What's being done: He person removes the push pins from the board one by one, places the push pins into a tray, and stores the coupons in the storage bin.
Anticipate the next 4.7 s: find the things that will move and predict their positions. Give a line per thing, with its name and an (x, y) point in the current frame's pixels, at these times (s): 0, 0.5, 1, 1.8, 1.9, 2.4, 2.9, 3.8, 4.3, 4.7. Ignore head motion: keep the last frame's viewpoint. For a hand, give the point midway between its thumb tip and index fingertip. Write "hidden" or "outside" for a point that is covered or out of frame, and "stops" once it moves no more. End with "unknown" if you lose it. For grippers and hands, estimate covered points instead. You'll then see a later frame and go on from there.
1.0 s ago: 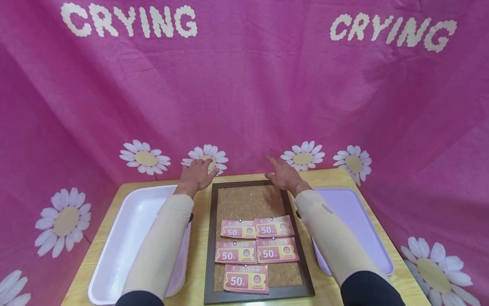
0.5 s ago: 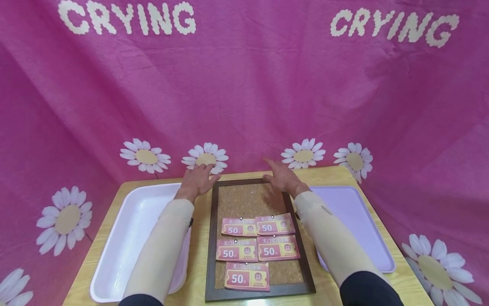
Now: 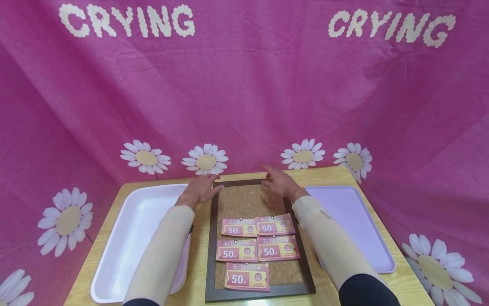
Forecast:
left hand: (226, 180) (228, 190) (228, 196) (228, 204) (228, 205) (229, 208) (230, 212) (232, 217) stops
right hand: (263, 173) (263, 177) (260, 182) (258, 192) (258, 193) (257, 196) (252, 201) (248, 212) (246, 214) (244, 215)

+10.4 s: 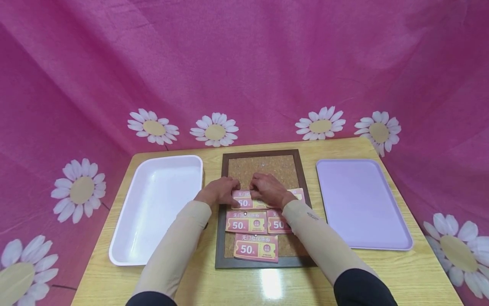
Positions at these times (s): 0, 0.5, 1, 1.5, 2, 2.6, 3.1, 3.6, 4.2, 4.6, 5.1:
pink and yellow coupon: (248, 200) (249, 200) (248, 199) (248, 198) (249, 197) (248, 195) (248, 194) (246, 193) (244, 190) (241, 187) (236, 183)
left hand: (243, 196) (243, 196) (243, 196) (243, 195) (242, 192) (242, 186) (241, 183) (239, 184) (237, 180) (233, 176) (228, 173)
right hand: (254, 191) (255, 189) (256, 185) (257, 184) (258, 183) (260, 182) (262, 181) (265, 179) (268, 179) (272, 181) (278, 181)

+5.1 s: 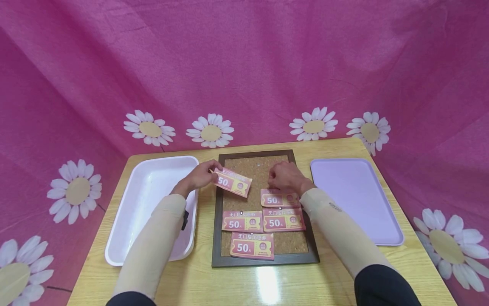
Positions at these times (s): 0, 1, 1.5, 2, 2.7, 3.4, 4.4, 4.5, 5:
pink and yellow coupon: (232, 183) (219, 180) (211, 180) (203, 181) (197, 183) (189, 187) (180, 194) (180, 195) (176, 199)
left hand: (224, 173) (210, 171) (202, 170) (195, 172) (189, 175) (182, 180) (175, 186) (175, 187) (173, 190)
right hand: (273, 180) (280, 182) (286, 181) (287, 181) (291, 181) (297, 180) (308, 179) (309, 179) (314, 180)

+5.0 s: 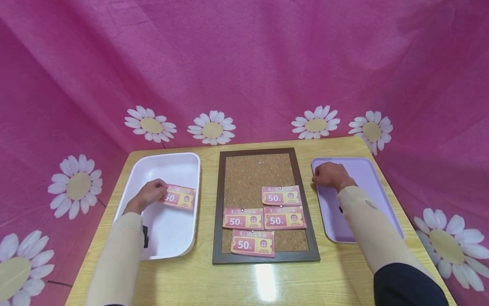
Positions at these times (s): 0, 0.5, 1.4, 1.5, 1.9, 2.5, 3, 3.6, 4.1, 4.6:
left hand: (174, 188) (175, 193) (176, 191) (176, 191) (176, 192) (177, 186) (190, 174) (201, 171) (214, 169) (229, 171)
right hand: (315, 179) (320, 179) (316, 175) (315, 175) (311, 176) (302, 178) (297, 179) (295, 181) (293, 182) (291, 182)

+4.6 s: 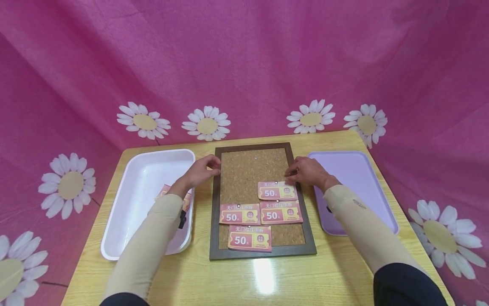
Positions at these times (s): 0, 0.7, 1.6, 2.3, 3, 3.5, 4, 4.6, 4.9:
left hand: (224, 167) (241, 175) (250, 182) (255, 184) (258, 186) (262, 187) stops
right hand: (287, 178) (284, 180) (280, 181) stops

